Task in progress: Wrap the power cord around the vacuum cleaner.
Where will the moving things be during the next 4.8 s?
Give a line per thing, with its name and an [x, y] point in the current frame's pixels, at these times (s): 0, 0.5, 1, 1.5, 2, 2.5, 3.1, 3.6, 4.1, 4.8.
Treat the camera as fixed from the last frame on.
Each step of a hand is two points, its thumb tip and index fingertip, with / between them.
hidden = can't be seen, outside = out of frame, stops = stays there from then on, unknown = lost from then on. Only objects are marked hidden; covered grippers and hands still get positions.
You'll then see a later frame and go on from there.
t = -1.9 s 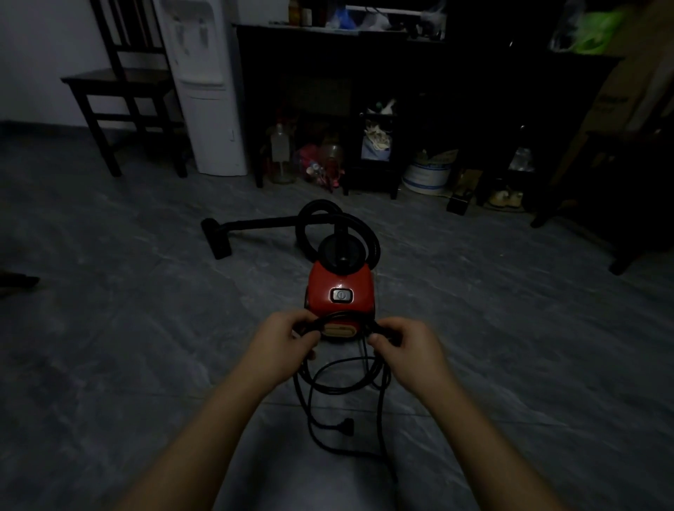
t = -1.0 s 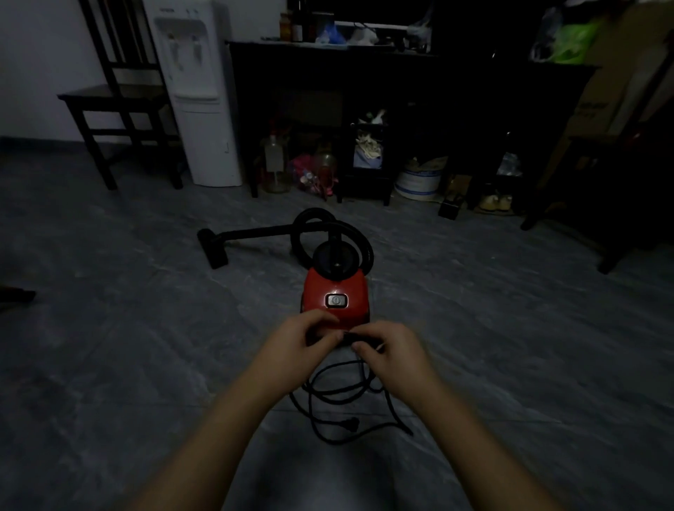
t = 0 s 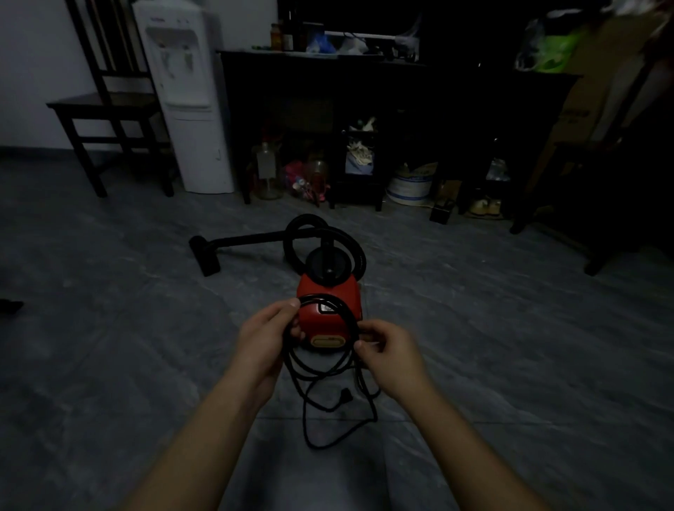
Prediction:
black power cord: [324, 373] [328, 372] [330, 366] [319, 363] [310, 358] [316, 356] [320, 358] [320, 362] [315, 354] [317, 353]
left hand: [299, 302]/[306, 310] [297, 301]/[308, 304] [303, 310]/[309, 305] [294, 299]/[302, 293] [277, 282]/[288, 294] [289, 283]/[295, 299] [303, 287]/[309, 288] [303, 289]/[308, 289] [299, 292]/[302, 299] [290, 293]/[295, 300]
right hand: [356, 343]/[352, 326] [354, 340]/[353, 334] [362, 326]/[360, 319] [352, 335]/[349, 326] [351, 346]/[344, 347] [338, 373]/[335, 367] [312, 398]/[306, 390] [317, 393]/[319, 399] [337, 355]/[332, 357] [353, 352]/[353, 355]

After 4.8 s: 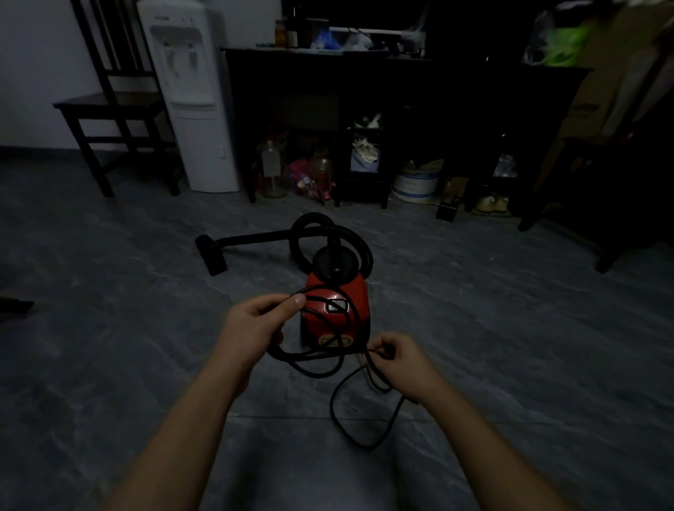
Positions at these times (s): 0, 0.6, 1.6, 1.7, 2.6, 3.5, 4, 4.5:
black power cord: [329, 355] [332, 359] [329, 362] [327, 365] [328, 369] [331, 389] [331, 392] [333, 379]
left hand: [302, 295]/[307, 302] [315, 307]/[317, 312] [301, 299]/[304, 307] [294, 301]/[298, 308] [308, 308]/[315, 312] [322, 305]/[333, 323] [329, 311]/[333, 320] [300, 307]/[313, 309]
right hand: [364, 354]/[364, 357] [357, 345]/[358, 341] [367, 330]/[352, 325] [371, 324]/[347, 320] [355, 320]/[346, 311] [342, 341]/[357, 341] [339, 338]/[361, 335] [357, 318]/[350, 311]

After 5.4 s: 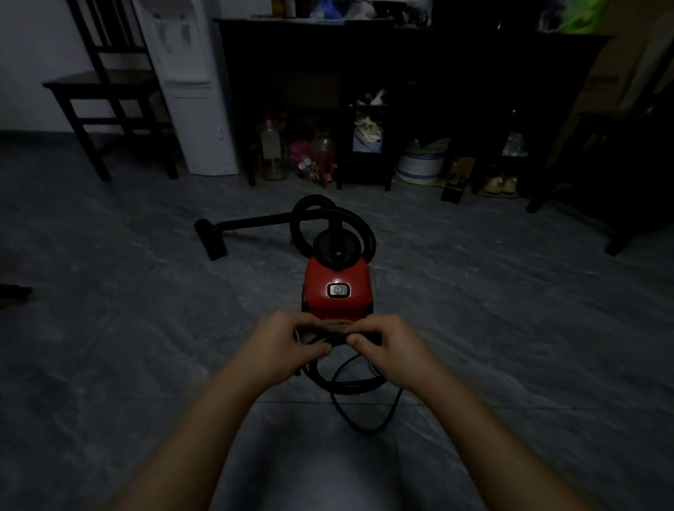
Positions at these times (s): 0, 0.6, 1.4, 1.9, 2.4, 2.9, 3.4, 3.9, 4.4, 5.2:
black power cord: [345, 386] [343, 400] [343, 357] [345, 384] [350, 390] [348, 351] [362, 364] [358, 383] [344, 357] [333, 343]
left hand: [330, 345]/[334, 326] [335, 373]/[336, 364] [310, 317]/[312, 314] [321, 337]/[317, 325] [340, 334]/[339, 326] [322, 298]/[322, 298] [338, 319]/[332, 322] [348, 337]/[336, 307] [323, 323]/[316, 326] [301, 288]/[301, 301]
right hand: [347, 336]/[338, 328] [336, 352]/[331, 349] [372, 314]/[367, 297] [367, 317]/[359, 307] [366, 322]/[358, 312] [384, 305]/[381, 289] [392, 299]/[382, 297] [377, 321]/[367, 321] [362, 321]/[358, 319] [370, 311]/[368, 314]

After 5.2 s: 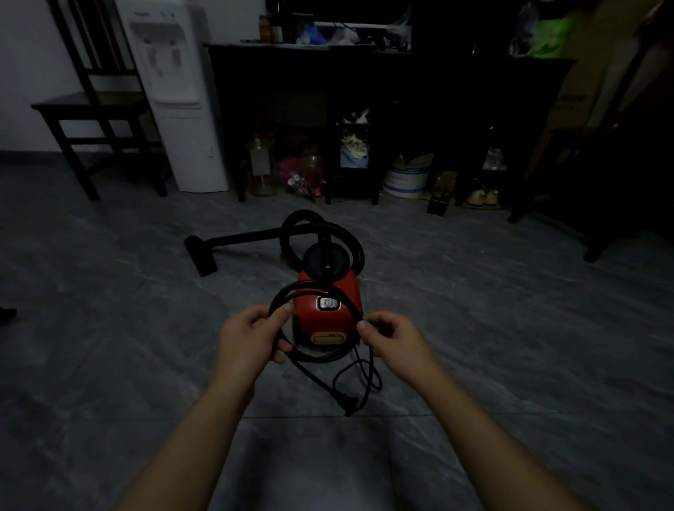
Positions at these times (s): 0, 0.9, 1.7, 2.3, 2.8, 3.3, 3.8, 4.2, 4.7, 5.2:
black power cord: [322, 354] [326, 339] [330, 348] [333, 348] [332, 342] [317, 325] [324, 331] [332, 336] [338, 341] [337, 367]
left hand: [291, 301]/[291, 313] [295, 303]/[295, 303] [297, 308]/[298, 332] [304, 317]/[306, 334] [302, 309]/[305, 327] [283, 298]/[287, 309] [294, 306]/[299, 321] [306, 313]/[309, 327] [314, 323]/[318, 328] [309, 332]/[297, 312]
right hand: [358, 322]/[356, 325] [362, 318]/[355, 316] [362, 322]/[360, 313] [362, 325]/[366, 318] [367, 322]/[373, 328] [369, 338]/[379, 340] [376, 318]/[378, 305] [372, 315]/[373, 288] [371, 314]/[370, 290] [364, 335]/[351, 313]

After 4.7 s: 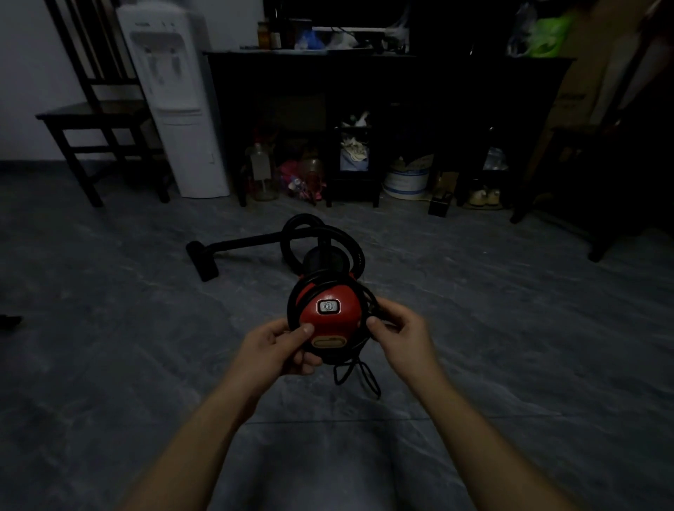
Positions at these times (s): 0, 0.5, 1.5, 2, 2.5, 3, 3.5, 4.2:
black power cord: [335, 346] [334, 372] [327, 397] [326, 390] [339, 405] [330, 380] [332, 376] [324, 365]
left hand: [310, 328]/[314, 333] [305, 338]/[293, 317] [324, 357]/[330, 335] [308, 350]/[306, 333] [324, 365]/[305, 365] [314, 342]/[322, 338] [308, 348]/[313, 349] [315, 343]/[317, 345]
right hand: [368, 318]/[366, 294] [361, 339]/[348, 317] [330, 345]/[327, 335] [345, 342]/[338, 335] [337, 354]/[328, 346] [346, 333]/[336, 332] [355, 334]/[342, 329] [355, 335]/[345, 324]

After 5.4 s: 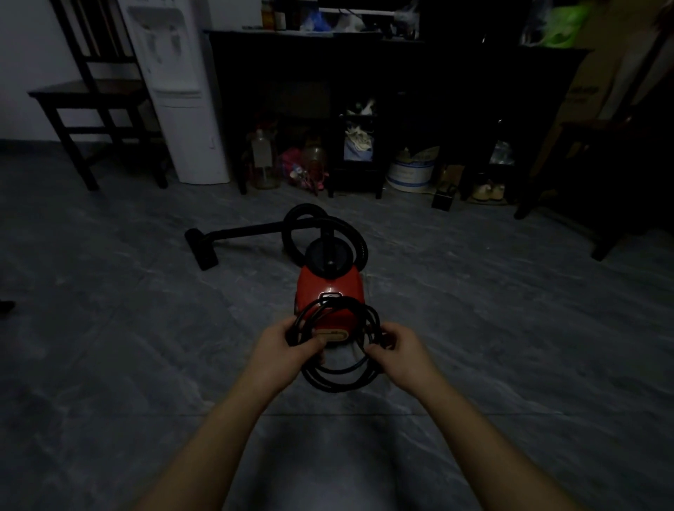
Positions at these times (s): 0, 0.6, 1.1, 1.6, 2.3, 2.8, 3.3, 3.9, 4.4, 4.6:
black power cord: [337, 346] [345, 349] [345, 357] [351, 364] [336, 361] [321, 364] [347, 369] [363, 370] [364, 356] [356, 345]
left hand: [323, 340]/[320, 334] [333, 341]/[326, 339] [328, 336]/[326, 344] [334, 332]/[339, 337] [324, 353]/[329, 336] [311, 355]/[324, 336] [323, 363]/[330, 345] [349, 350]/[347, 336] [343, 347]/[346, 323] [340, 331]/[345, 311]
right hand: [365, 347]/[361, 332] [379, 343]/[365, 320] [373, 336]/[353, 311] [369, 321]/[357, 309] [359, 339]/[355, 328] [347, 351]/[343, 345] [361, 350]/[353, 340] [377, 333]/[371, 326] [373, 316]/[368, 308] [368, 304]/[363, 297]

